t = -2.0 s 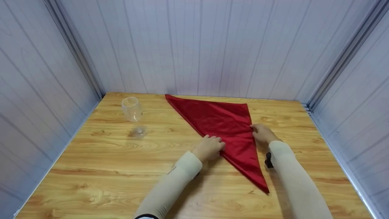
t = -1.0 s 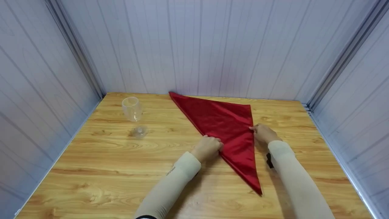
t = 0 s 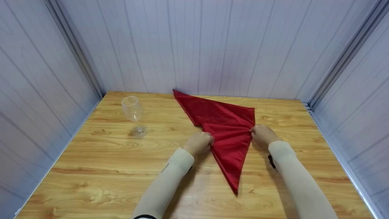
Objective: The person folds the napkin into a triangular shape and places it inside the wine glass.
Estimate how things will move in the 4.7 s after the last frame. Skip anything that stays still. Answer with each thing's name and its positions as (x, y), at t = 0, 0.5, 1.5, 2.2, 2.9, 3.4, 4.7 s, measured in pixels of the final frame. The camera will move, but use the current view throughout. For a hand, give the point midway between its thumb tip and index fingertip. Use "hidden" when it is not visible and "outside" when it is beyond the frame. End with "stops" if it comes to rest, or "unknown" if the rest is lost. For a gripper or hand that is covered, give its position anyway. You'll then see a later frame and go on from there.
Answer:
right hand: (249, 131) (248, 133) (250, 124) (253, 128) (255, 133) (259, 136) (257, 129)

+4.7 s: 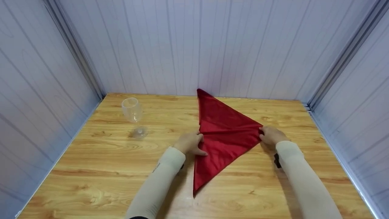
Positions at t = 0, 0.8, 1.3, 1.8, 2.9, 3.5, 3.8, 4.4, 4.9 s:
left hand: (202, 148) (198, 147) (195, 144) (192, 143) (212, 160) (211, 159) (211, 159) (208, 157) (206, 156)
right hand: (257, 130) (261, 140) (260, 141) (258, 144) (247, 131) (247, 131) (249, 132) (252, 135) (255, 140)

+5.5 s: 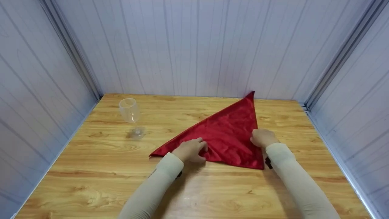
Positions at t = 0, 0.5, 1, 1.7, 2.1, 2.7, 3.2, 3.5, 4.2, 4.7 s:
left hand: (203, 154) (201, 155) (205, 157) (203, 155) (200, 152) (199, 148) (197, 147) (197, 147) (192, 142) (191, 142)
right hand: (253, 139) (253, 140) (253, 131) (253, 133) (255, 137) (255, 140) (253, 140) (253, 141) (250, 147) (250, 149)

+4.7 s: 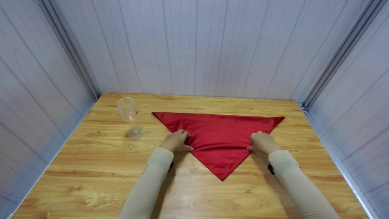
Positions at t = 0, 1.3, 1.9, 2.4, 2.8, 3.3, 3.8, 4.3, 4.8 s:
left hand: (189, 142) (191, 143) (191, 143) (201, 152) (209, 163) (214, 173) stops
right hand: (248, 148) (246, 143) (247, 142) (237, 148) (231, 157) (225, 172) (224, 177) (224, 175) (224, 173)

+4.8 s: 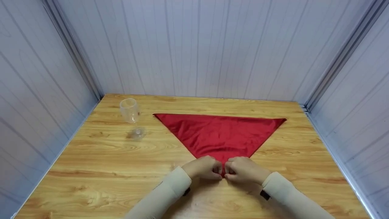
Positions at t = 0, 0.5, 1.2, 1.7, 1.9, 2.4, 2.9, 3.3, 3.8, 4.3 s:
left hand: (218, 175) (218, 174) (218, 174) (219, 174) (218, 172) (217, 169) stops
right hand: (225, 174) (223, 175) (223, 171) (223, 172) (223, 173) (222, 170) (224, 167) stops

